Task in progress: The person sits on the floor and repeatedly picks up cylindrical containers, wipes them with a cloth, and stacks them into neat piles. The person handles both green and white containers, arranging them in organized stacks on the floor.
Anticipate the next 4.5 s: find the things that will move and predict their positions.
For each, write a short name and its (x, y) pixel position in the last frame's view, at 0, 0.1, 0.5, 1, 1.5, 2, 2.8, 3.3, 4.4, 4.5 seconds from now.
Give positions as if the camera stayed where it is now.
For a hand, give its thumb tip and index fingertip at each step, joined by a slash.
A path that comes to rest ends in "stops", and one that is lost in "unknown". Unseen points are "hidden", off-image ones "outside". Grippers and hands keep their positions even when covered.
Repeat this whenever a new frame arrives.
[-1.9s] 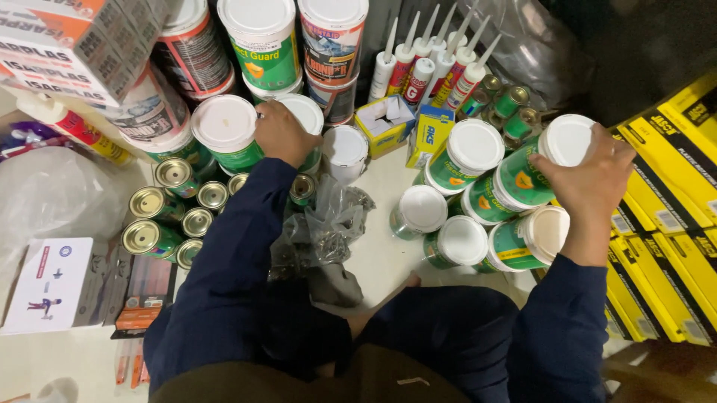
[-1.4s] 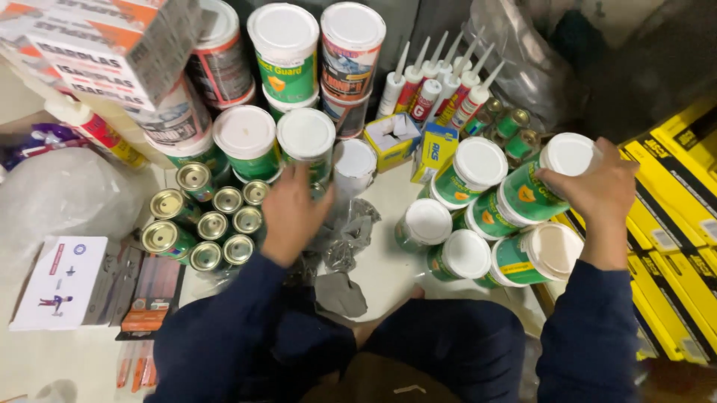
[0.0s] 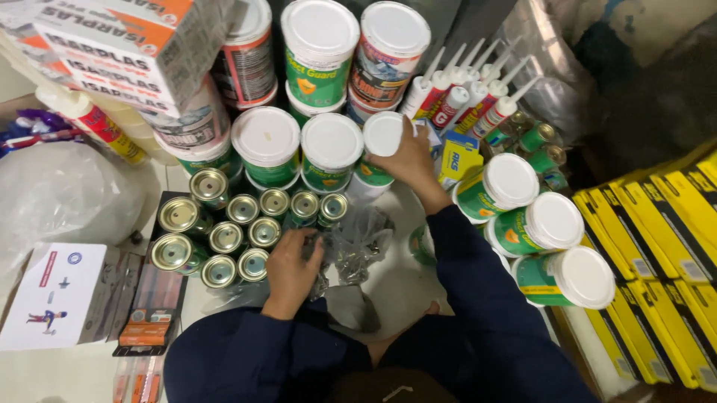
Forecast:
green tub with white lid: (497, 188) (497, 188) (489, 190) (489, 173) (339, 115) (257, 102) stops
green tub with white lid: (538, 225) (538, 225) (538, 225) (538, 225) (538, 225) (538, 225) (538, 225) (546, 226) (342, 114) (337, 109)
left hand: (319, 241)/(315, 234) (319, 240)/(316, 234) (320, 242)/(317, 236) (317, 241)/(311, 234) (313, 236)/(308, 228) (311, 234)/(307, 226) (311, 235)/(306, 229) (354, 252)/(346, 240) (364, 154)/(308, 110) (356, 148)/(303, 103)
right hand: (364, 159)/(408, 116) (365, 163)/(412, 115) (474, 188)/(513, 157) (475, 180)/(510, 136) (332, 131)/(347, 49) (229, 115)/(252, 40) (249, 138)/(298, 58) (523, 233)/(566, 198) (310, 133)/(342, 61) (304, 126)/(344, 58)

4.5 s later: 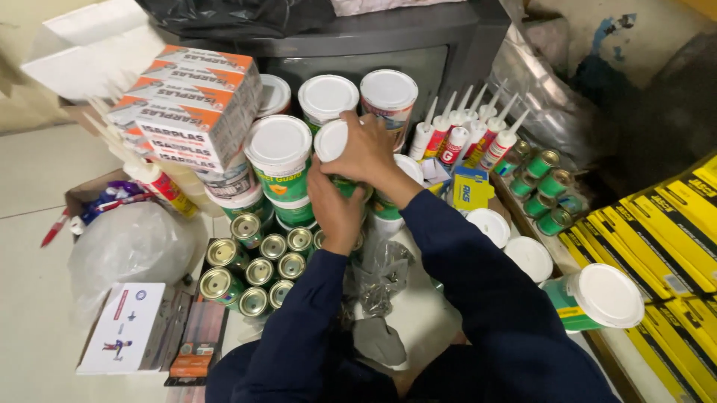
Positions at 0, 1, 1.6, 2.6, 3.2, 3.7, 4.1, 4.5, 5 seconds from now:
green tub with white lid: hidden (468, 267) (452, 268) (461, 212) (406, 152) stops
green tub with white lid: hidden (503, 296) (508, 303) (508, 303) (508, 303) (508, 303) (508, 303) (495, 301) (483, 301)
left hand: (361, 187)/(313, 154) (464, 286)/(460, 243) (468, 294)/(454, 245) (426, 307)/(405, 267) (386, 329)/(375, 310) (388, 328)/(376, 310) (387, 334)/(373, 319) (390, 337)/(377, 323) (388, 339)/(377, 324)
right hand: (314, 172)/(344, 117) (477, 295)/(499, 265) (464, 300)/(478, 253) (450, 229)/(489, 199) (388, 179)/(439, 139) (385, 199)/(434, 153) (439, 275)/(463, 250) (475, 307)/(520, 284) (464, 310)/(503, 281)

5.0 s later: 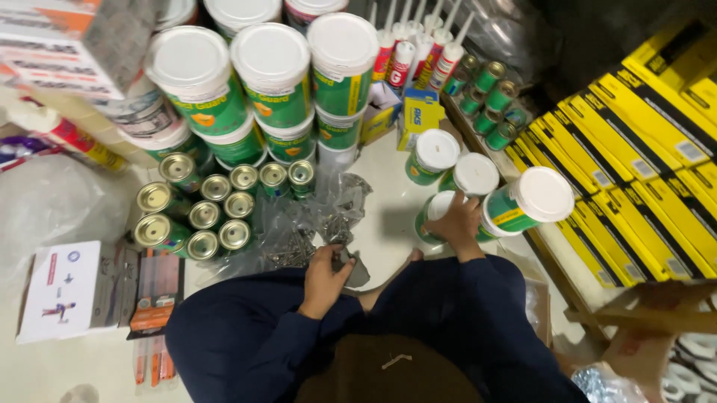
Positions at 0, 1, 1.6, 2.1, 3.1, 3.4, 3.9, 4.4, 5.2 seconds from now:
green tub with white lid: (440, 216) outside outside outside stops
green tub with white lid: (529, 201) hidden hidden (539, 192) (486, 95) outside outside hidden hidden
green tub with white lid: (490, 227) (490, 227) (490, 227) (490, 227) (490, 227) (490, 227) (490, 227) (490, 227) (497, 213)
left hand: (351, 259)/(340, 248) (342, 247)/(332, 237) (350, 249)/(341, 237) (347, 252)/(340, 241) (349, 249)/(342, 241) (347, 244)/(342, 238) (355, 247)/(348, 237) (351, 248)/(346, 236) (357, 253)/(349, 245)
right hand: (422, 225)/(457, 194) outside outside (489, 168)/(531, 153) (490, 108)/(526, 41) outside outside unknown

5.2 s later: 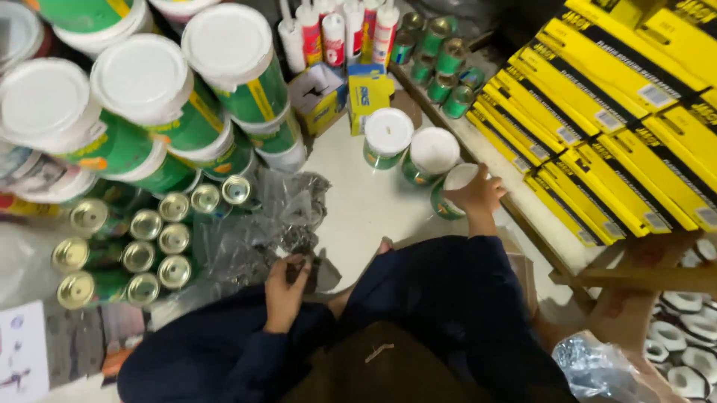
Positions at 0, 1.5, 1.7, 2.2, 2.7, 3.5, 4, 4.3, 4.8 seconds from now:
green tub with white lid: (458, 190) outside outside outside outside stops
green tub with white lid: (429, 156) (429, 156) (429, 156) (429, 156) (427, 157) (313, 104) (83, 15) (82, 20) (96, 18)
left hand: (307, 266)/(301, 258) outside (7, 8)/outside (21, 16)/outside unknown
right hand: (439, 194)/(483, 168) (346, 196)/(349, 187) (345, 195)/(347, 187) (361, 188)/(366, 180) (406, 165)/(449, 132) (305, 149)/(318, 25) (26, 37)/outside (14, 31)/outside (387, 85)/(403, 69)

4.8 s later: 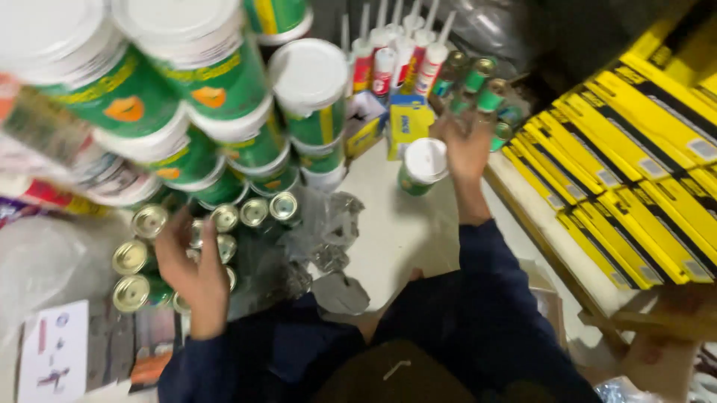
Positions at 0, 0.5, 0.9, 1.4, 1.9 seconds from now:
green tub with white lid: (422, 166) (424, 164) (432, 115) (299, 11) hidden
left hand: (214, 222)/(184, 212) (299, 282)/(288, 270) (296, 276)/(287, 265) (289, 281)/(280, 268) (298, 282)/(288, 271)
right hand: (437, 119)/(453, 104) (405, 173)/(442, 142) (422, 133)/(471, 81) (280, 18)/outside unknown

